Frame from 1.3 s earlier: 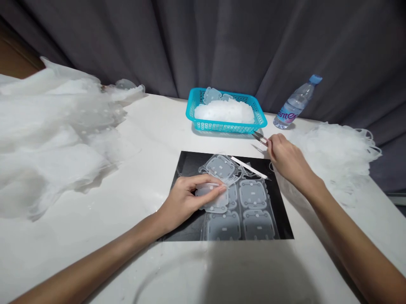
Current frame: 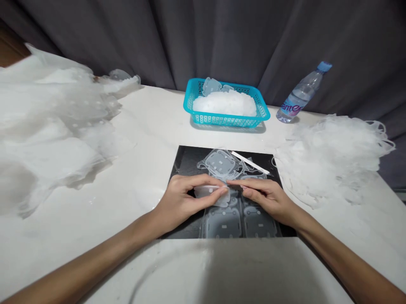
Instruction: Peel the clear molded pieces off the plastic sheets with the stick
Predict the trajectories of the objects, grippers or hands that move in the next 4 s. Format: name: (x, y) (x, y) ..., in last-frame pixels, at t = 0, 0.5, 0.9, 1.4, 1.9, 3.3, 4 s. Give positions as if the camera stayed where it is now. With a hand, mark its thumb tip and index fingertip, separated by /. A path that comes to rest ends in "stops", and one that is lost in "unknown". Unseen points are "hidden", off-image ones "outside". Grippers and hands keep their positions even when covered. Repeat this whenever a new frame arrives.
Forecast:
pink thread snips: (237, 187) (239, 188) (238, 188) (238, 187) (238, 187) (245, 172) (244, 175)
clear molded piece: (213, 195) (214, 194) (214, 194) (214, 193) (214, 194) (213, 179) (216, 192)
left hand: (223, 191)/(225, 192) (222, 191)/(223, 191) (224, 191)/(224, 191) (223, 191)/(224, 192) (224, 191)/(224, 191) (224, 182)/(217, 170) (226, 178)/(220, 182)
right hand: (240, 192)/(226, 183) (240, 193)/(226, 181) (241, 193)/(226, 179) (241, 192)/(226, 179) (241, 191)/(226, 179) (248, 179)/(238, 182) (245, 182)/(232, 174)

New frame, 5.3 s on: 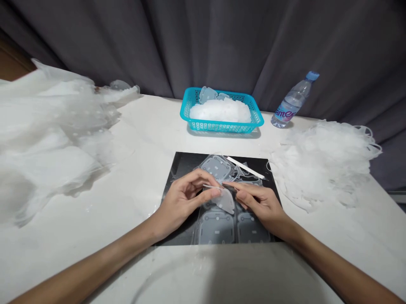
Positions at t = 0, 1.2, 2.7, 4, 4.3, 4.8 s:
pink thread snips: (233, 190) (228, 191) (259, 154) (260, 154) stops
flat white stick: (246, 168) (246, 168) (246, 168) (264, 146) (256, 165) (243, 173)
clear molded piece: (219, 198) (220, 195) (220, 190) (215, 168) hidden hidden
clear molded piece: (246, 196) (246, 196) (246, 196) (246, 196) (246, 196) (234, 185)
clear plastic sheet with molded shapes: (235, 210) (235, 210) (235, 210) (235, 210) (232, 212) (226, 204)
left hand: (221, 191)/(216, 192) (219, 190)/(216, 189) (220, 186)/(219, 182) (229, 192)/(231, 172) (216, 173)/(218, 177) (216, 151)/(215, 149)
right hand: (236, 191)/(222, 186) (233, 194)/(220, 183) (258, 158)/(258, 148) (267, 161)/(265, 162) (254, 167)/(257, 173) (239, 181)/(244, 172)

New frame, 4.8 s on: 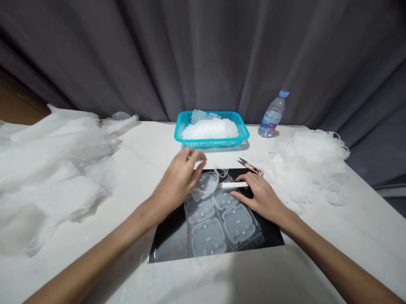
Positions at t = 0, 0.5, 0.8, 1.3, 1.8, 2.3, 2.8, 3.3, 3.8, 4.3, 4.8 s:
flat white stick: (235, 185) (277, 191) (267, 204) (259, 218) (254, 224) (259, 219) (252, 228) (258, 225) (260, 226) (254, 221) (256, 219)
left hand: (208, 168)/(208, 166) (228, 217)/(229, 191) (227, 215)/(229, 190) (226, 216)/(231, 197) (228, 216)/(230, 198) (229, 217)/(230, 195) (228, 217)/(229, 196) (228, 217)/(230, 194) (229, 218)/(230, 193) (231, 213)/(229, 195) (232, 211)/(229, 176)
right hand: (233, 193)/(237, 183) (254, 179)/(243, 186) (240, 205)/(237, 207) (235, 211)/(233, 213) (233, 210)/(230, 212) (239, 214)/(235, 213) (234, 212)/(230, 213) (236, 210)/(233, 213) (237, 211)/(235, 215) (235, 208)/(229, 204) (234, 207)/(227, 204)

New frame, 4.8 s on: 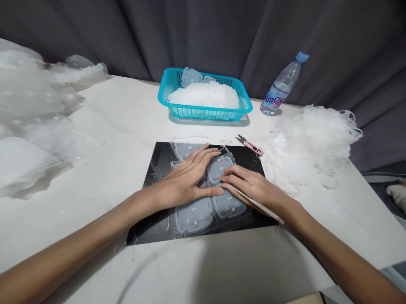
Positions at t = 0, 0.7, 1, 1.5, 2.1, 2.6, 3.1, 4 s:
flat white stick: (254, 203) (258, 192) (266, 200) (247, 192) (266, 191) (245, 185) (270, 186) (270, 156)
clear molded piece: (221, 168) (219, 162) (219, 169) (216, 168) (224, 167) (224, 173) (227, 172) (222, 189)
clear plastic sheet with molded shapes: (210, 189) (210, 189) (217, 195) stops
left hand: (224, 192)/(222, 154) (221, 172)/(209, 158) (226, 164)/(221, 177) (221, 166)/(219, 170) (233, 170)/(234, 171) (239, 178)/(235, 177) (235, 172)/(234, 176) (233, 190)/(228, 193)
right hand: (227, 188)/(219, 184) (231, 174)/(223, 168) (236, 182)/(222, 174) (231, 175)/(229, 173) (238, 179)/(230, 169) (239, 171)/(235, 171) (241, 177)/(235, 179) (252, 156)/(244, 150)

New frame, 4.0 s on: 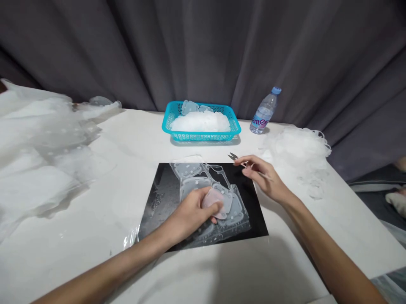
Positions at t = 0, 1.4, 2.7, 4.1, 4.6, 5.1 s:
flat white stick: (257, 171) (223, 171) (226, 178) (229, 171) (230, 167) (233, 162)
clear molded piece: (187, 167) (187, 167) (187, 167) (187, 167) (188, 169) (187, 153)
clear molded piece: (217, 203) (223, 206) (214, 193) (222, 176) (223, 172) (219, 174)
clear plastic sheet with molded shapes: (211, 209) (212, 199) (214, 201) (212, 198) (218, 204) (218, 204)
left hand: (227, 203)/(224, 206) (219, 204)/(215, 214) (220, 187)/(217, 188) (209, 204)/(206, 193) (193, 171)/(190, 163) (187, 155)/(188, 151)
right hand: (242, 173)/(235, 167) (223, 171)/(222, 169) (224, 187)/(222, 189) (237, 165)/(228, 169) (239, 162)/(230, 164) (236, 163)/(225, 164)

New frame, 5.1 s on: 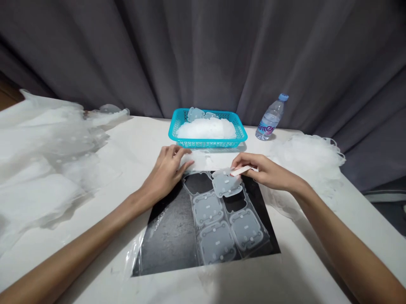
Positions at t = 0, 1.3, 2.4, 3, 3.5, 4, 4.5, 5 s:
flat white stick: (241, 171) (235, 172) (225, 194) (219, 196) (219, 196) (221, 201) (223, 206) (231, 211)
clear molded piece: (227, 183) (219, 182) (206, 187) (202, 189) (205, 193) (204, 195) stops
left hand: (194, 162)/(194, 158) (213, 210)/(215, 177) (208, 182)/(207, 182) (207, 185)/(194, 195) (211, 187)/(207, 181) (201, 189)/(202, 188) (205, 191)/(202, 192) (208, 194)/(211, 193)
right hand: (244, 171)/(234, 172) (233, 177)/(229, 175) (221, 182)/(218, 184) (217, 186)/(215, 187) (218, 185)/(217, 186) (217, 188)/(217, 190) (217, 188)/(216, 189) (218, 190)/(211, 181)

